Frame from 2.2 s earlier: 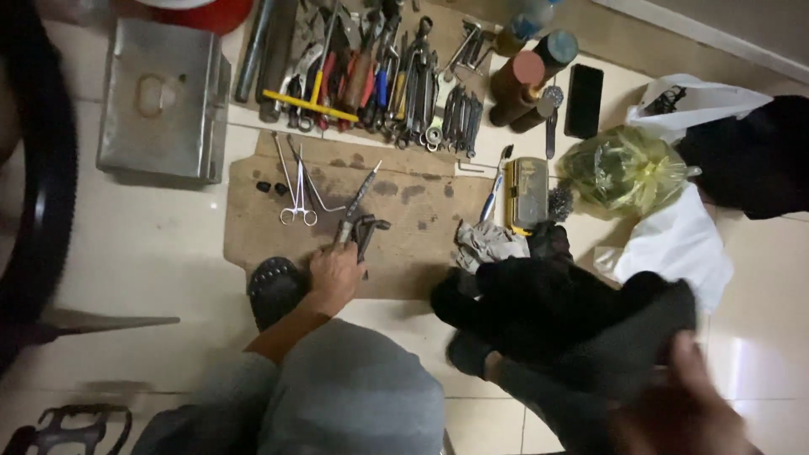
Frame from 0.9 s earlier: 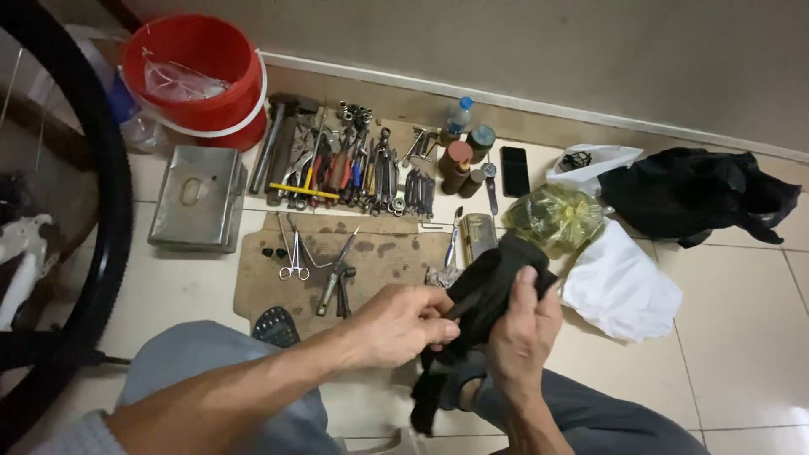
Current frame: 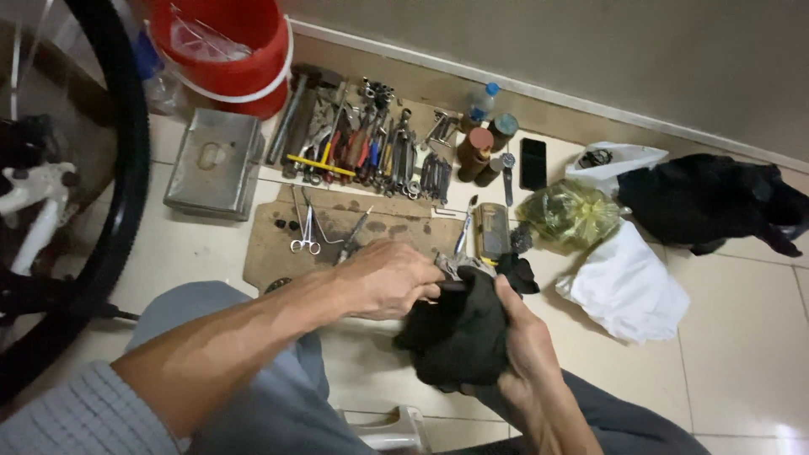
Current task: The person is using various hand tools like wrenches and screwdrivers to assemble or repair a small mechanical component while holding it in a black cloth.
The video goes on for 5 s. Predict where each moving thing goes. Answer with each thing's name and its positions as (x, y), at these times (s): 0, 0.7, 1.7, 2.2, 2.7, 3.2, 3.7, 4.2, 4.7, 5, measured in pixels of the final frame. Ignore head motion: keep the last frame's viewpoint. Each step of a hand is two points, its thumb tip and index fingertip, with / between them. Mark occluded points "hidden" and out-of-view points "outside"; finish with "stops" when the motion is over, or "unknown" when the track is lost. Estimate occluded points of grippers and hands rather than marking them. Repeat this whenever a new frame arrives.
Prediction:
black cloth: (460, 331) (473, 309) (473, 313) (495, 282) (471, 273) (478, 294) (496, 272) (452, 311) (437, 345) (433, 320)
dark L-shaped socket wrench: (447, 287) (461, 277) (456, 290) (468, 289) (450, 254) (431, 218) (444, 263) (434, 291) (431, 285) (424, 275)
left hand: (438, 292)/(414, 300) (444, 274)/(432, 286) (430, 311)/(427, 325) (441, 311)/(433, 331) (449, 245)/(436, 256) (432, 240)/(444, 262) (440, 225)/(448, 275) (428, 260)/(399, 282) (414, 266)/(401, 276) (414, 259)/(393, 288)
right hand: (505, 279)/(476, 290) (536, 267)/(487, 264) (494, 263)/(477, 269) (510, 275)/(513, 286) (498, 257)/(491, 252) (534, 260)/(523, 249) (497, 266)/(510, 259) (440, 321)/(451, 333) (436, 317)/(442, 331) (454, 316)/(458, 311)

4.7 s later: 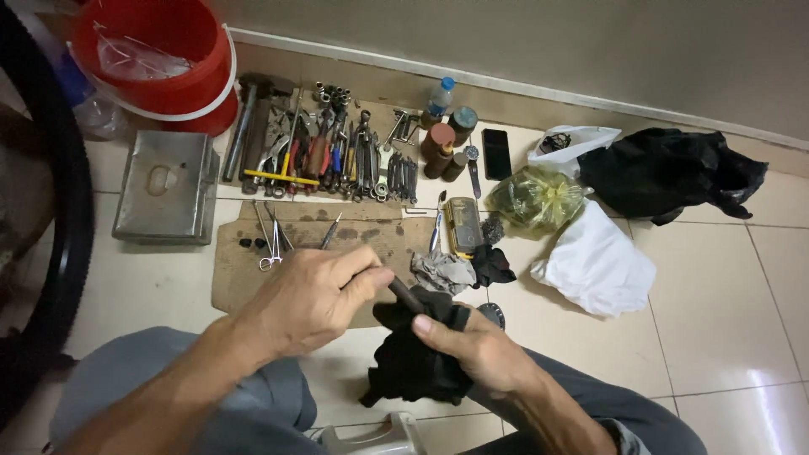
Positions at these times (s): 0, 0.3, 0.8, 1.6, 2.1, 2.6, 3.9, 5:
black cloth: (417, 351) (411, 324) (408, 367) (471, 265) (410, 289) (380, 301) (425, 298) (451, 314)
dark L-shaped socket wrench: (403, 293) (396, 281) (408, 295) (451, 351) (434, 274) (424, 263) hidden hidden
left hand: (383, 276)/(372, 287) (384, 266)/(366, 299) (393, 291)/(388, 292) (432, 309)/(422, 334) (395, 234)/(398, 270) (388, 228)/(389, 264) (410, 278)/(393, 306) (423, 273)/(403, 313)
right hand: (413, 323)/(421, 336) (433, 317)/(435, 312) (414, 322)/(432, 331) (543, 237)/(471, 222) (519, 257)/(476, 278) (391, 317)/(383, 294) (440, 323)/(441, 286) (450, 345)/(446, 293)

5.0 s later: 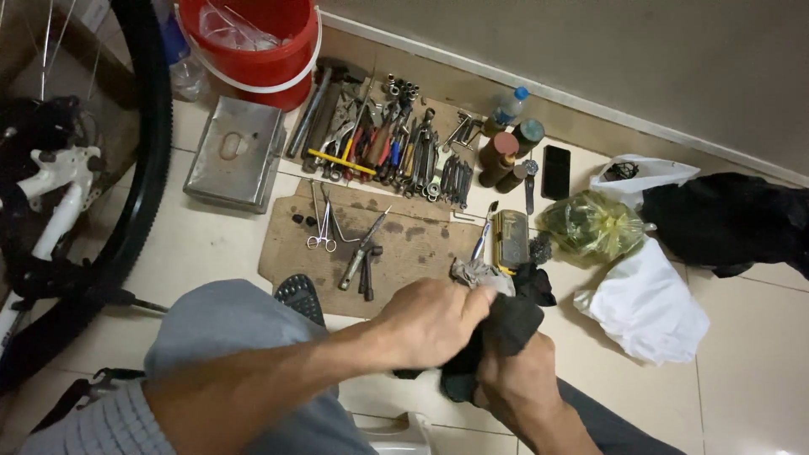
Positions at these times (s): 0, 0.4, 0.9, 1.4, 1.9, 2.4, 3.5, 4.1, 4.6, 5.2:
black cloth: (496, 335) (485, 360) (486, 365) (495, 304) (512, 286) (464, 294) (473, 292) (477, 378) (491, 366) (480, 376)
dark L-shaped socket wrench: hidden hidden hidden (477, 259) (471, 251) (479, 244) hidden hidden (483, 310) (487, 305)
left hand: (486, 291)/(458, 328) (495, 320)/(459, 335) (493, 318)/(463, 341) (447, 231)/(429, 296) (455, 232)/(437, 284) (440, 217)/(442, 269) (478, 277)/(452, 319) (467, 320)/(448, 323) (477, 313)/(443, 324) (478, 307)/(454, 330)
right hand: (489, 367)/(495, 313) (499, 335)/(492, 348) (486, 318)/(465, 344) (595, 283)/(568, 256) (570, 290)/(536, 245) (430, 348)/(448, 320) (476, 314)/(497, 269) (472, 349)/(479, 335) (486, 359)/(480, 348) (479, 347)/(468, 334)

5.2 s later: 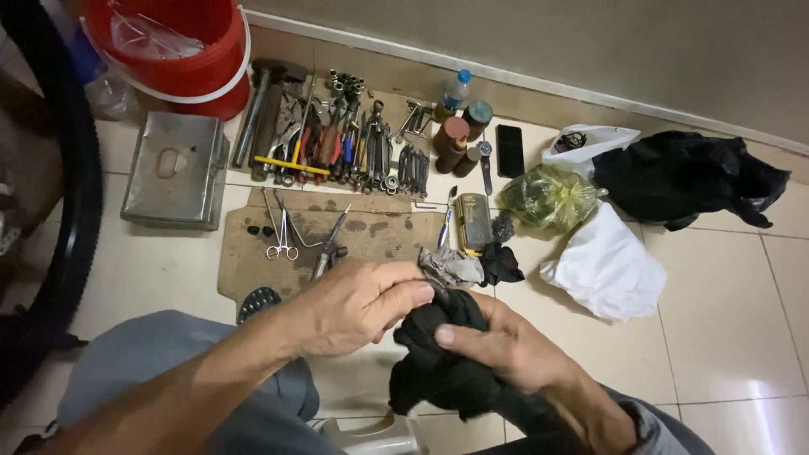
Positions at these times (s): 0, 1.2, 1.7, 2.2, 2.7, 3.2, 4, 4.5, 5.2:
black cloth: (440, 358) (406, 331) (435, 338) (438, 368) (444, 358) (414, 334) (433, 293) (451, 356) (537, 266)
dark L-shaped socket wrench: (436, 287) hidden hidden (427, 284) (430, 282) (416, 253) (419, 291) (421, 315) (355, 232)
left hand: (426, 290)/(407, 317) (420, 303)/(401, 322) (418, 303)/(392, 312) (411, 280)/(394, 309) (406, 267)/(384, 304) (438, 275)/(441, 266) (421, 314)/(411, 335) (404, 327)/(412, 342) (363, 240)/(358, 237)
right hand: (435, 330)/(425, 319) (431, 320)/(423, 283) (429, 318)/(431, 294) (458, 311)/(429, 306) (454, 298)/(431, 304) (427, 307)/(440, 276) (444, 318)/(438, 278) (456, 309)/(443, 328) (592, 197)/(561, 196)

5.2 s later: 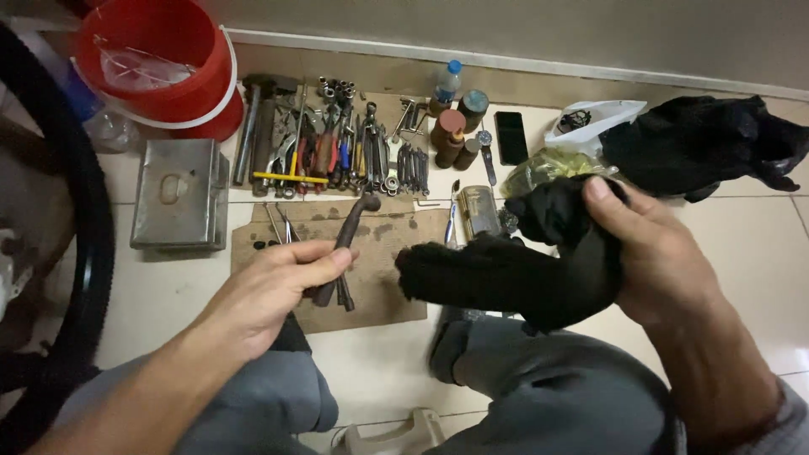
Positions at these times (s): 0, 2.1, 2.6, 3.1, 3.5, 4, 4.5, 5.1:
black cloth: (537, 263) hidden hidden (452, 278) (429, 287) (402, 273) (419, 269) (393, 231)
dark L-shaped socket wrench: (344, 245) (389, 110) stops
dark L-shaped socket wrench: (346, 291) (346, 291) (346, 291) (346, 291) (346, 291) (346, 291) (340, 277) (379, 256)
left hand: (351, 255)/(350, 249) (384, 117)/(385, 123) (381, 115)/(384, 123) (374, 162)/(374, 165) (315, 279)/(310, 288) (350, 295)/(339, 303) (345, 283)/(344, 292) (391, 248)/(381, 263)

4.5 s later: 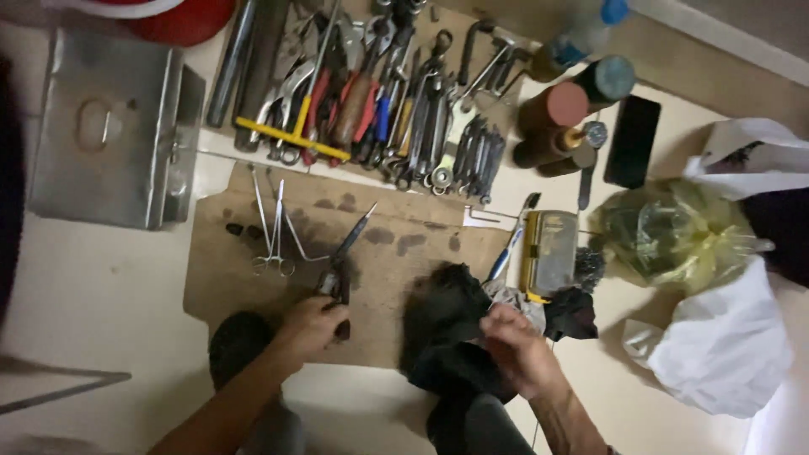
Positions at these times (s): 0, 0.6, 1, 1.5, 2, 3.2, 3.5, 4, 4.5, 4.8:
black cloth: (453, 331) (435, 301) (467, 379) (463, 346) (456, 353) (462, 301) (458, 302) (446, 316) (440, 294) (456, 300)
dark L-shaped socket wrench: (343, 307) (406, 355) (424, 364) (438, 362) hidden (414, 298) (404, 258) (424, 277) (410, 289) (408, 284)
left hand: (347, 315)/(343, 327) (428, 338)/(406, 365) (424, 364)/(405, 384) (426, 357)/(418, 386) (442, 412)/(434, 410) (387, 317)/(382, 347) (391, 294)/(382, 305) (415, 307)/(399, 309) (401, 269)/(396, 260) (397, 263)/(392, 256)
right hand: (485, 323)/(493, 327) (446, 346)/(439, 310) (460, 379)/(456, 350) (470, 289)/(474, 319) (475, 283)/(484, 322) (513, 248)/(494, 262) (478, 286)/(466, 277) (435, 297)/(430, 290) (454, 289)/(466, 270) (491, 275)/(482, 267)

